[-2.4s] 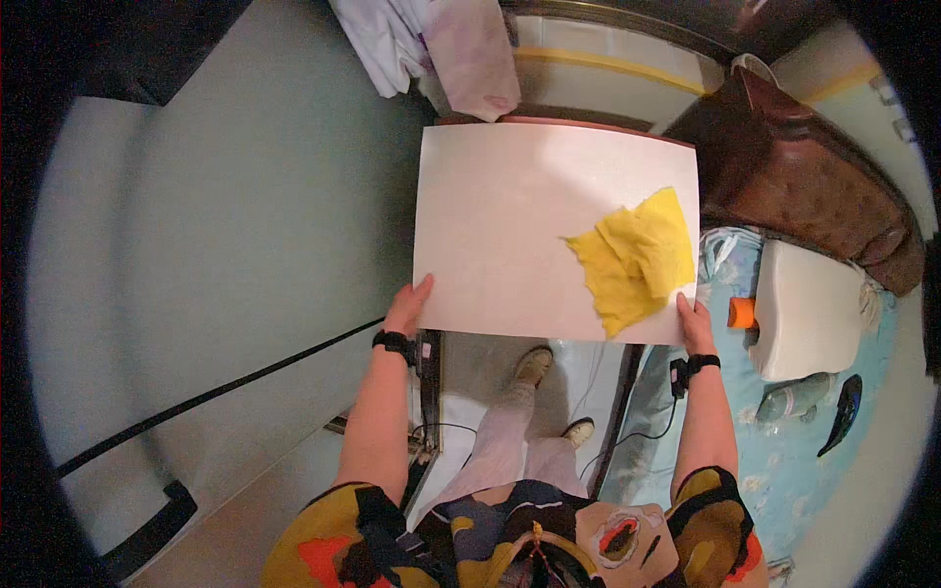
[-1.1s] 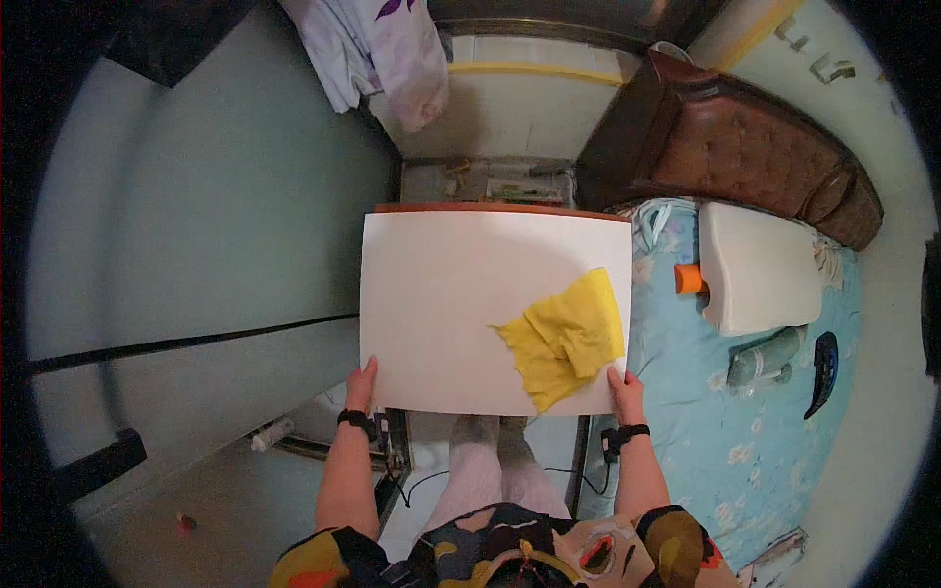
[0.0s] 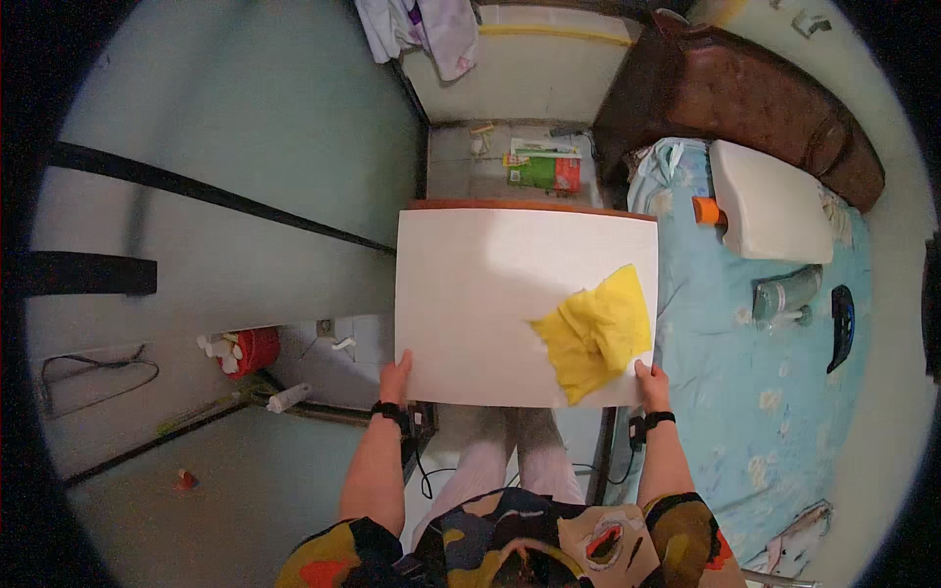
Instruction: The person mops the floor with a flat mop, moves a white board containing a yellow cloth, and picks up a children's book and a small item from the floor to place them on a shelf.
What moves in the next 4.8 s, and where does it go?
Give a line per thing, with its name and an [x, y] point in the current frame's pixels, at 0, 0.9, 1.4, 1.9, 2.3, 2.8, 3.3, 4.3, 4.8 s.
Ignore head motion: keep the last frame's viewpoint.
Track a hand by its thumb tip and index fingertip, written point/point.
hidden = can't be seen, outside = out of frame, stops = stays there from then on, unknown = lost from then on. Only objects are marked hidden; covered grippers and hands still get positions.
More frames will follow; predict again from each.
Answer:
white-topped wooden cabinet: [525, 306] [526, 336] [529, 357] [535, 421] [529, 419] [565, 431] [570, 462] [522, 471] [522, 471]
flat mop with metal handle: hidden [671, 547] [671, 547] [671, 547] [671, 547] [671, 547] [673, 544] outside outside
left hand: [413, 353]/[408, 354] [409, 369]/[402, 373] [409, 383]/[408, 384] [423, 441]/[421, 442] [416, 440]/[411, 436] [427, 432]/[432, 435] [429, 443]/[432, 444] [455, 543]/[460, 534] outside
right hand: [638, 359]/[639, 361] [638, 373]/[636, 369] [638, 382]/[638, 383] [633, 447]/[633, 441] [657, 492]/[653, 489] [681, 558]/[685, 566] [714, 528]/[711, 528] outside outside

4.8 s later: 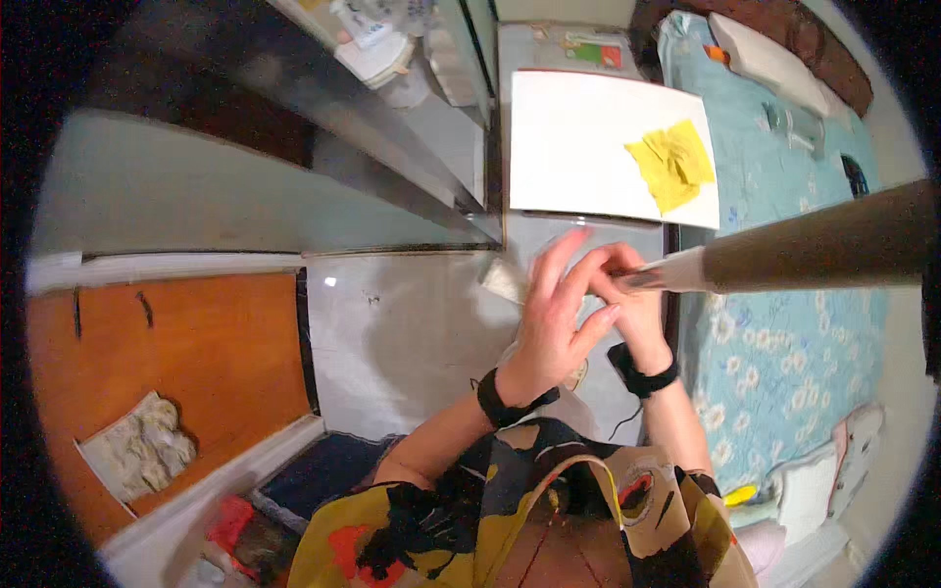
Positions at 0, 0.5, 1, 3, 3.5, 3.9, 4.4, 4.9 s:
white-topped wooden cabinet: [610, 147] [610, 147] [610, 147] [618, 152] [614, 181] [625, 244] [628, 256] [632, 258]
flat mop with metal handle: [640, 279] [354, 319] [288, 292] [354, 304] stops
left hand: [612, 302]/[603, 249] [365, 311]/[362, 311] [310, 280]/[296, 273] [496, 170]/[489, 184] [508, 211]/[499, 220] [503, 279]/[499, 281] [511, 286]/[498, 286] [505, 280]/[500, 287]
right hand: [588, 267]/[593, 259] [396, 337]/[395, 293] [555, 300]/[558, 290] [703, 192]/[699, 209] [708, 236]/[705, 253] [704, 298]/[699, 308] [707, 303]/[702, 309] [706, 295]/[701, 304]

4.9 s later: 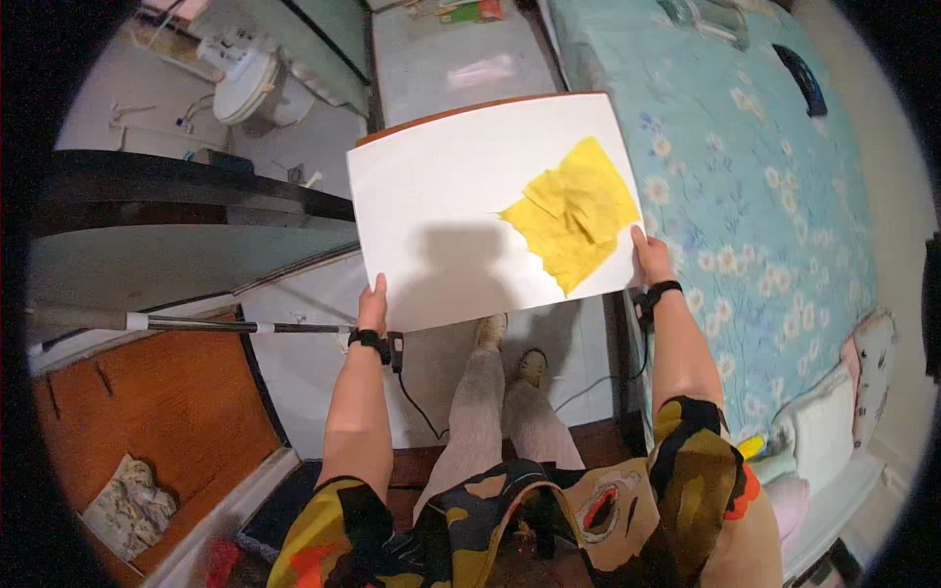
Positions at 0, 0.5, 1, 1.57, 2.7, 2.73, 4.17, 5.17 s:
white-topped wooden cabinet: [497, 207] [507, 308] [509, 317] [511, 313] [533, 317] [541, 324] [543, 321] [523, 279]
left hand: [380, 274]/[384, 283] [395, 365]/[399, 366] [411, 376]/[406, 374] [398, 365]/[399, 363] [399, 230]/[393, 221] [399, 229]/[396, 224] [406, 248]/[382, 226] [557, 187]/[539, 164]
right hand: [629, 230]/[629, 242] [638, 332]/[631, 338] [653, 344]/[647, 348] [628, 337]/[635, 337] [617, 384]/[636, 383] [627, 383]/[648, 381] [573, 392]/[582, 381] [463, 374]/[436, 360]

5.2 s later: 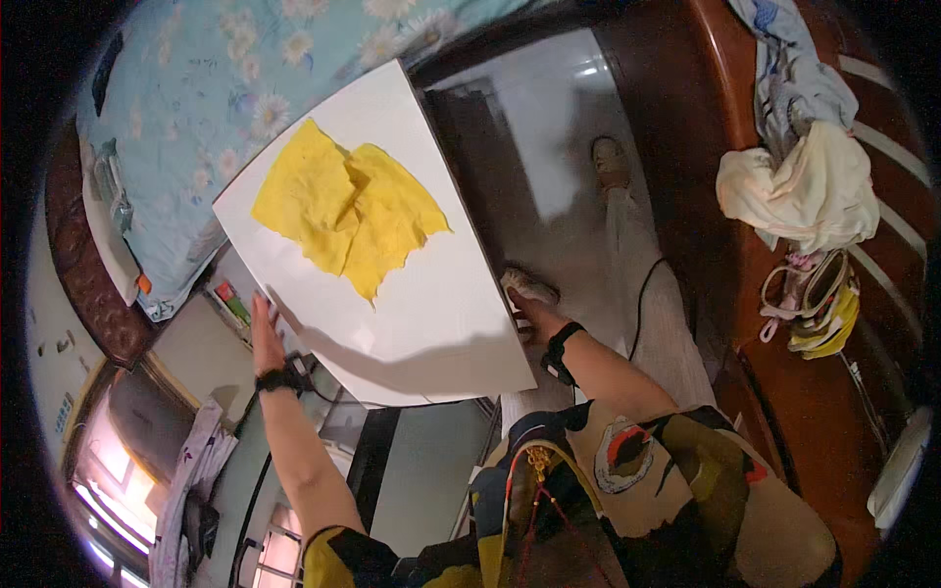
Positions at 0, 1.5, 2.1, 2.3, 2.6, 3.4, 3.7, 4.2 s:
white-topped wooden cabinet: [375, 250] [378, 253] [377, 260] [386, 262] [384, 262] [395, 257] [459, 241] [517, 197]
left hand: [257, 299]/[264, 295] [273, 275]/[287, 280] [337, 370]/[342, 365] [380, 392]/[397, 378] [423, 385]/[443, 362] [442, 386]/[464, 353] [506, 372]/[532, 338] [616, 331]/[604, 317]
right hand: [506, 289]/[502, 308] [464, 217]/[443, 229] [419, 56]/[418, 53] [349, 95]/[366, 74] [335, 121]/[362, 85] [368, 97]/[410, 72] [464, 35]/[497, 33] outside

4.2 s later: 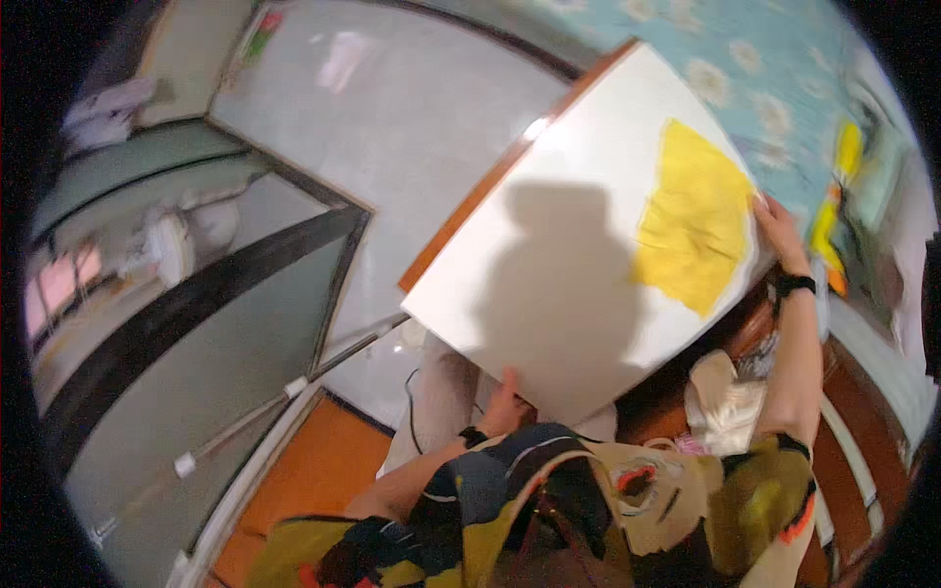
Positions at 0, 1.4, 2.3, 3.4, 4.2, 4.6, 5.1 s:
white-topped wooden cabinet: [591, 243] [632, 226] stops
left hand: [521, 385]/[516, 367] [267, 445]/[267, 426] [274, 362]/[285, 349] [257, 90]/[278, 83] [216, 155]/[225, 161] [223, 176]/[233, 182] [222, 143]/[233, 148]
right hand: [759, 198]/[761, 195] [514, 447]/[522, 424] [456, 434]/[465, 411] [509, 323]/[508, 312] [485, 259]/[486, 262] [535, 162]/[538, 175] [531, 51]/[537, 66]

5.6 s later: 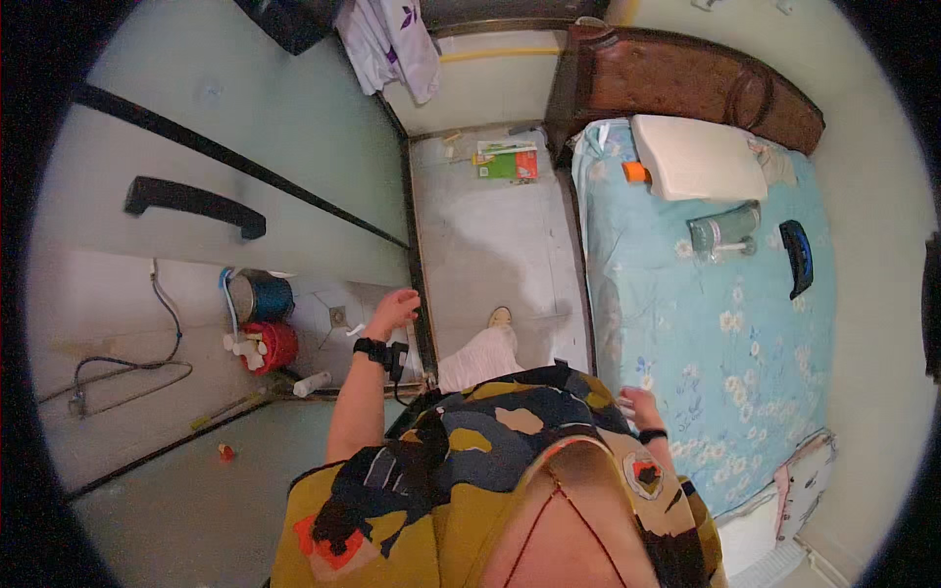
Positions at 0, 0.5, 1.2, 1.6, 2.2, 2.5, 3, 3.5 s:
green and red children's book: [506, 162] [506, 162] [506, 162] [506, 162] [511, 164] [505, 155] [505, 158] [515, 181]
left hand: [416, 296]/[415, 292] [427, 180]/[426, 179] [491, 129]/[487, 131] [493, 146]/[492, 151] [497, 156]/[495, 159] [501, 155]/[499, 158] [496, 164]/[496, 166] [494, 162]/[493, 166]
right hand: [623, 389]/[619, 390] [603, 209]/[601, 213] [544, 156]/[546, 155] [530, 159]/[532, 152] [538, 158]/[535, 155] [536, 164]/[533, 161] [534, 170]/[535, 164] [534, 204]/[538, 197]

